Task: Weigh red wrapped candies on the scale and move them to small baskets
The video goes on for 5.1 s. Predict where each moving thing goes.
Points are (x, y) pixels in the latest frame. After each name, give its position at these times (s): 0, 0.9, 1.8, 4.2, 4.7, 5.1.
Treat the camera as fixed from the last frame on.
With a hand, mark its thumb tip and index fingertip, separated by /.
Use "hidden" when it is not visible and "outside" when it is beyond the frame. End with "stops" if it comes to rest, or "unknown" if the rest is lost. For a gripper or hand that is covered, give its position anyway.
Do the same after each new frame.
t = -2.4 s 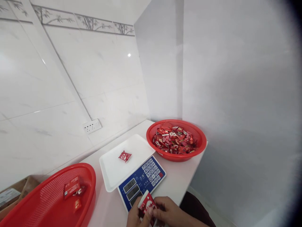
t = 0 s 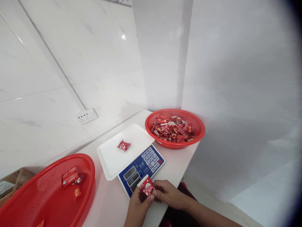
square red candy with white edge: (147, 186) (140, 139) (137, 136) stops
red and white patterned candy: hidden hidden hidden hidden (135, 159) (121, 158)
pink-red candy with gold ends: hidden hidden hidden (152, 127) (132, 148) (129, 147)
small red candy with yellow label: hidden hidden hidden (160, 120) (138, 149) (133, 148)
left hand: (153, 194)/(151, 182) (153, 195)/(151, 186) (161, 209)/(161, 195) (149, 184)/(150, 173) (132, 159)/(130, 155) (119, 160)/(117, 154)
right hand: (152, 191)/(153, 196) (141, 142)/(139, 142) (169, 130)/(166, 127) (155, 128)/(159, 124) (139, 148)/(144, 146) (135, 146)/(139, 144)

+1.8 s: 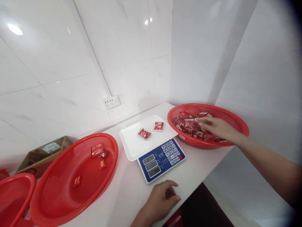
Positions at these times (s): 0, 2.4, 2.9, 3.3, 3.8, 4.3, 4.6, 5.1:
red and white patterned candy: hidden hidden (160, 146) (144, 143) (144, 146) (147, 144) (147, 146) (144, 143)
pink-red candy with gold ends: hidden (181, 120) (162, 135) (158, 134) (155, 137) stops
small red candy with yellow label: hidden (198, 111) (174, 135) (167, 134) (156, 141) (162, 141) stops
left hand: (179, 199)/(180, 187) (173, 173)/(171, 164) (157, 146)/(154, 141) (143, 144)/(141, 138) (142, 150)/(144, 149) (145, 145)/(142, 140) (144, 144)/(141, 139) (140, 143)/(138, 139)
right hand: (197, 125)/(194, 122) (184, 119)/(188, 116) (165, 136)/(170, 136) (159, 134)/(163, 134) (150, 144)/(153, 143) (152, 143)/(159, 143) (153, 144)/(159, 143) (156, 142)/(159, 137)

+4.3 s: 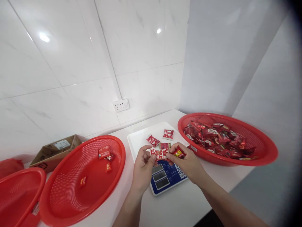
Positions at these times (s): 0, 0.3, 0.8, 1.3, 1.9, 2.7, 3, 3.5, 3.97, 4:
red and white patterned candy: (159, 153) (159, 155) (155, 151) (148, 148) stops
small red candy with yellow label: (179, 153) (178, 153) (176, 151) (177, 150) (164, 147) (152, 150) stops
left hand: (157, 154)/(153, 147) (156, 153)/(152, 147) (151, 151)/(149, 146) (147, 151)/(144, 145) (137, 148)/(135, 142) (124, 149)/(122, 143) (130, 148)/(127, 142) (132, 148)/(130, 142) stops
right hand: (165, 153)/(172, 153) (165, 153)/(172, 153) (168, 151)/(171, 146) (171, 149)/(166, 144) (164, 149)/(163, 141) (203, 166)/(202, 169) (201, 167)/(201, 170) (202, 168)/(200, 170) (175, 140)/(171, 138) (173, 139)/(169, 136)

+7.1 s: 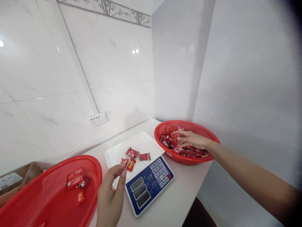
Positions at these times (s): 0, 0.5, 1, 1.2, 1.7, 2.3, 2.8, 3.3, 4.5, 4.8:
red candy with black label: (176, 137) (154, 145) (136, 148) stops
left hand: (125, 172)/(124, 168) (119, 171)/(120, 168) (110, 172)/(111, 167) (111, 171)/(111, 167) (114, 171)/(114, 166) (118, 171)/(117, 166) stops
right hand: (175, 137)/(174, 137) (152, 143)/(151, 145) (162, 149)/(160, 147) (173, 151)/(170, 149) (174, 155)/(171, 151) (173, 154)/(170, 151) (172, 154)/(170, 150) (172, 153)/(170, 150) (165, 175)/(162, 165) (164, 179)/(160, 167)

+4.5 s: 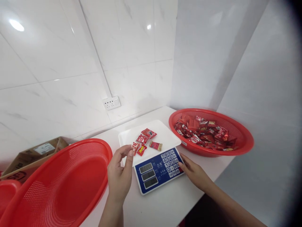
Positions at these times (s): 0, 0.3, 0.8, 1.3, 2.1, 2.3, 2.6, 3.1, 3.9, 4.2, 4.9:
red candy with white logo: (142, 139) (142, 139) (142, 139) (142, 139) (142, 139) (142, 139) (142, 139) (142, 139) (142, 139) (132, 140) (106, 142)
red and white patterned candy: (135, 148) (135, 148) (135, 148) (135, 148) (139, 147) (139, 147) (148, 143) hidden hidden (86, 196) (86, 196)
pink-red candy with gold ends: (156, 146) (156, 146) (156, 146) (156, 146) (156, 146) (156, 146) (156, 146) (132, 152) (89, 165) (84, 168) hidden
small red candy with yellow label: (142, 150) (142, 150) (142, 150) (142, 150) (142, 148) (151, 149) (151, 149) (129, 158) (81, 179) (65, 183) (65, 183)
red candy with black label: (149, 134) (149, 134) (149, 134) (149, 134) (149, 134) (149, 134) (149, 134) (149, 134) (149, 134) (153, 135) (109, 140)
left hand: (131, 152)/(130, 147) (133, 152)/(132, 148) (131, 152)/(130, 148) (133, 151)/(132, 147) (143, 150)/(141, 143) (140, 148)/(142, 145) (142, 147)/(146, 139) (162, 149)/(158, 147) (123, 153)/(118, 143) (157, 142)/(154, 131) (112, 142)/(108, 141)
right hand: (178, 161)/(175, 152) (177, 164)/(173, 154) (181, 160)/(179, 155) (179, 164)/(177, 156) (183, 162)/(181, 156) (184, 162)/(181, 157) (184, 163)/(181, 157) (185, 163)/(181, 158) (184, 164)/(180, 159) (185, 164)/(181, 159) (186, 163)/(182, 160)

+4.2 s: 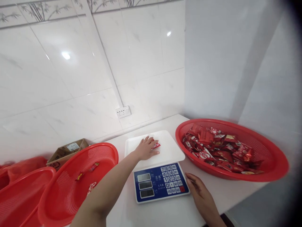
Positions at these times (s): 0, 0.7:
red candy with white logo: (136, 148) (112, 147)
red candy with black label: (156, 145) (115, 146)
left hand: (159, 152)/(157, 141) (117, 148)/(115, 146)

